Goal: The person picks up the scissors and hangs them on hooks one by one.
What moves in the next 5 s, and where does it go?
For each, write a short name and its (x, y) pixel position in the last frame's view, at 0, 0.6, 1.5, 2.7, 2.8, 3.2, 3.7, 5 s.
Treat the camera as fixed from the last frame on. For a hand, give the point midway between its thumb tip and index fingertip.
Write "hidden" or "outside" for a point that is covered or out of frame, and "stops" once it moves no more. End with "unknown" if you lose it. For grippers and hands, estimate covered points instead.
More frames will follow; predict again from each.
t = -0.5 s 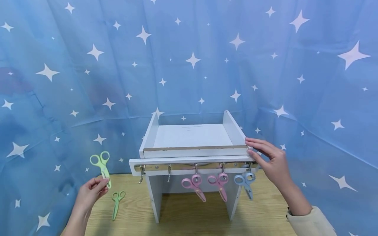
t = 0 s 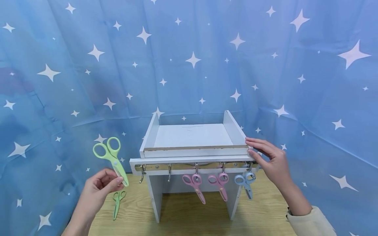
light green scissors: (114, 161) (151, 186) (166, 197) (168, 187) stops
left hand: (126, 179) (158, 205) (172, 215) (170, 209) (168, 209) (158, 208) (138, 204) (118, 216)

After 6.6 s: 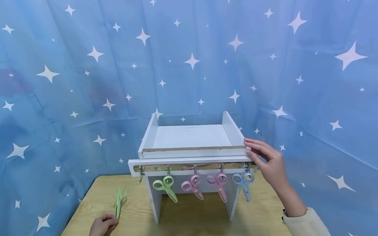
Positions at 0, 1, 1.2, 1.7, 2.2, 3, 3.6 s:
light green scissors: (119, 203) (110, 172) (114, 177) (125, 189) (128, 192) (130, 195) hidden
left hand: (121, 219) (121, 189) (123, 193) (130, 205) (134, 207) (136, 209) unknown

